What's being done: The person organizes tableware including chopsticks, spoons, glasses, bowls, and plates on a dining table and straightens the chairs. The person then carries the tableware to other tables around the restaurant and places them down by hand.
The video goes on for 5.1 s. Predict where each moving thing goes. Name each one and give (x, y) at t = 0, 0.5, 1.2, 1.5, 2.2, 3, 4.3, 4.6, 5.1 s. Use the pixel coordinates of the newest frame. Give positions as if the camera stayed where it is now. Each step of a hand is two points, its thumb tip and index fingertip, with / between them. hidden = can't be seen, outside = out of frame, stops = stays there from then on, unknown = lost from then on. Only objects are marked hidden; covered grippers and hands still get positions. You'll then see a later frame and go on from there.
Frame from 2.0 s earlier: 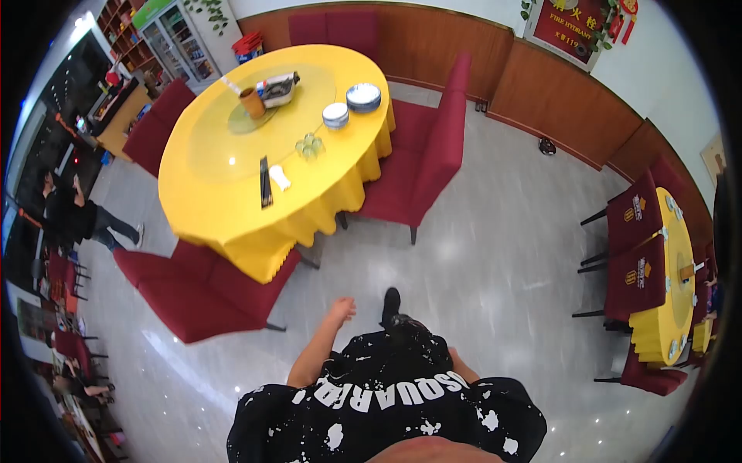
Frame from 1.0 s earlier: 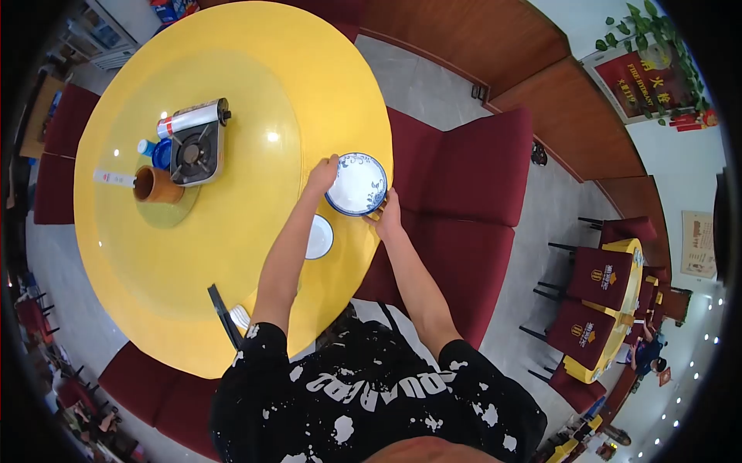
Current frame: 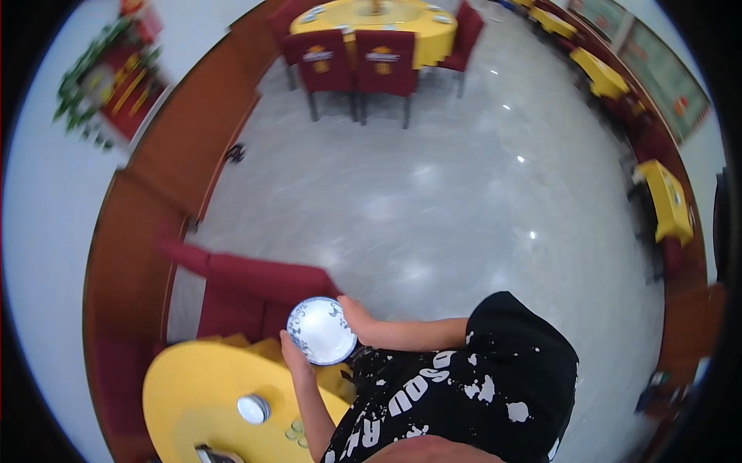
stack of blue-and-white plates: (322, 331) (517, 262) (609, 239) (631, 227) (667, 214) (674, 196) (678, 211) stops
left hand: (278, 329)/(294, 320) (511, 233)/(514, 243) (611, 218)/(609, 229) (639, 210)/(638, 219) (667, 202)/(667, 207) (673, 188)/(673, 191) (676, 204)/(676, 208) (676, 203)/(674, 205) (682, 203)/(680, 201)
right hand: (341, 297)/(331, 307) (540, 263)/(528, 259) (623, 251)/(619, 243) (635, 243)/(631, 238) (673, 222)/(670, 218) (678, 201)/(677, 198) (682, 216)/(680, 214) stops

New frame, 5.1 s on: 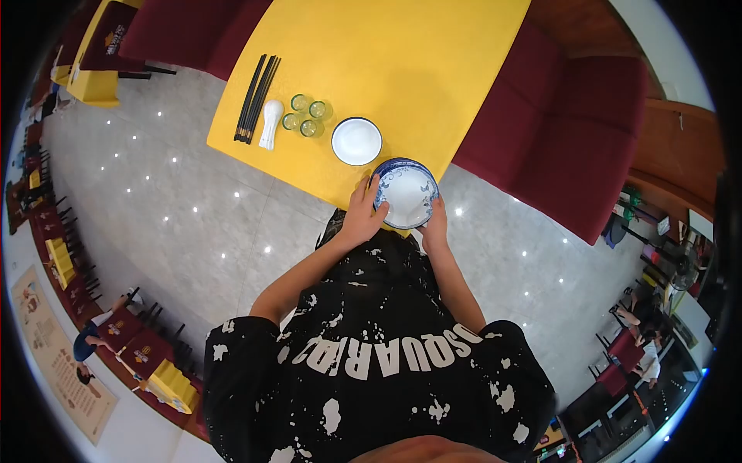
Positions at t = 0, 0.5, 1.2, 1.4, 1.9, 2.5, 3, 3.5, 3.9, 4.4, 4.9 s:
stack of blue-and-white plates: (406, 194) (405, 194) (402, 191) (400, 205) (408, 213) (396, 268) (346, 350) (324, 394) (334, 429) (337, 446) (356, 460)
left hand: (385, 205)/(375, 177) (373, 187)/(372, 173) (367, 181)/(374, 175) (369, 201)/(374, 195) (380, 202)/(387, 200) (384, 243)/(390, 240) (359, 340)/(360, 334) (337, 396)/(336, 392) (347, 431)/(343, 427) (346, 451)/(344, 448) (364, 462)/(362, 460)
right hand: (437, 199)/(431, 190) (431, 199)/(433, 193) (424, 193)/(430, 190) (423, 203)/(426, 201) (440, 207)/(437, 207) (424, 287)/(429, 278) (349, 369)/(353, 361) (315, 400)/(318, 396) (325, 433)/(325, 429) (330, 446)/(328, 442) (351, 462)/(351, 459)

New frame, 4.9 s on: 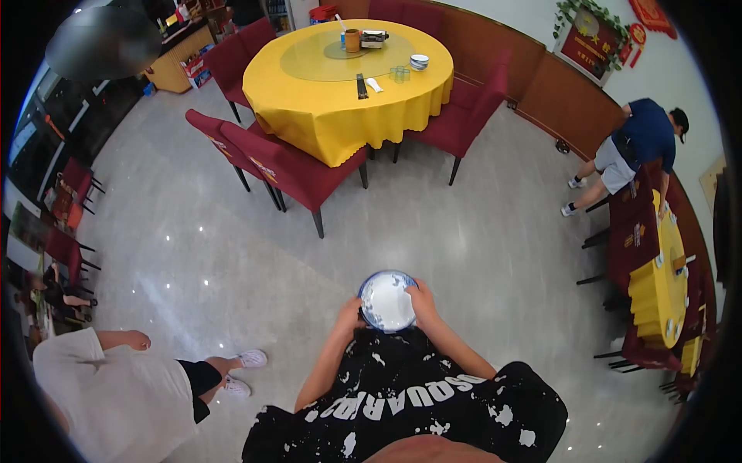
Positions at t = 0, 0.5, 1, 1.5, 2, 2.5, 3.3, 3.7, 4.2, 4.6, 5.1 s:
stack of blue-and-white plates: (388, 301) (373, 174) (348, 101) (337, 85) (341, 88) (341, 68) hidden hidden hidden hidden hidden
left hand: (361, 300)/(369, 298) (352, 168)/(358, 172) (333, 98)/(338, 100) (325, 83)/(324, 89) (330, 85)/(328, 93) (331, 83)/(320, 90) (464, 238)/(462, 236) (450, 267)/(447, 265) (435, 361)/(435, 356) outside outside
right hand: (407, 289)/(408, 280) (389, 163)/(390, 162) (358, 94)/(363, 97) (344, 79)/(347, 81) (347, 82)/(351, 84) (350, 70)/(349, 67) (383, 181)/(374, 191) (360, 283)/(352, 291) (329, 391)/(326, 389) (304, 440)/(302, 433) outside

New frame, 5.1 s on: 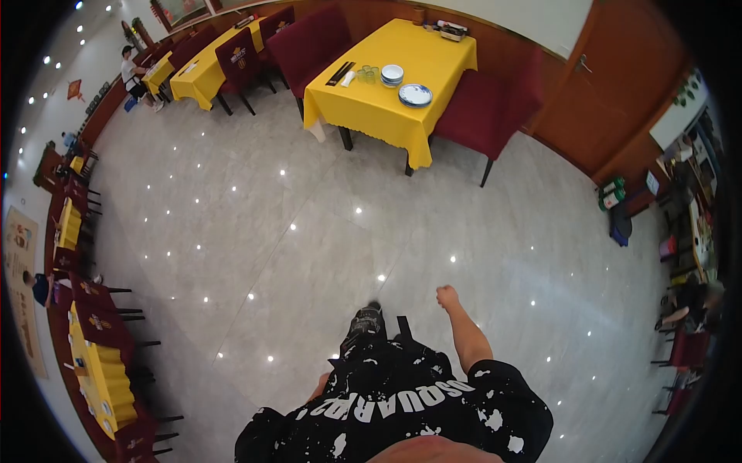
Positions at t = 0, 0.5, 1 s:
left hand: (334, 366)/(335, 366) (318, 228)/(319, 233) (375, 114)/(375, 119)
right hand: (438, 291)/(439, 293) (432, 213)/(429, 220) (434, 111)/(435, 115)

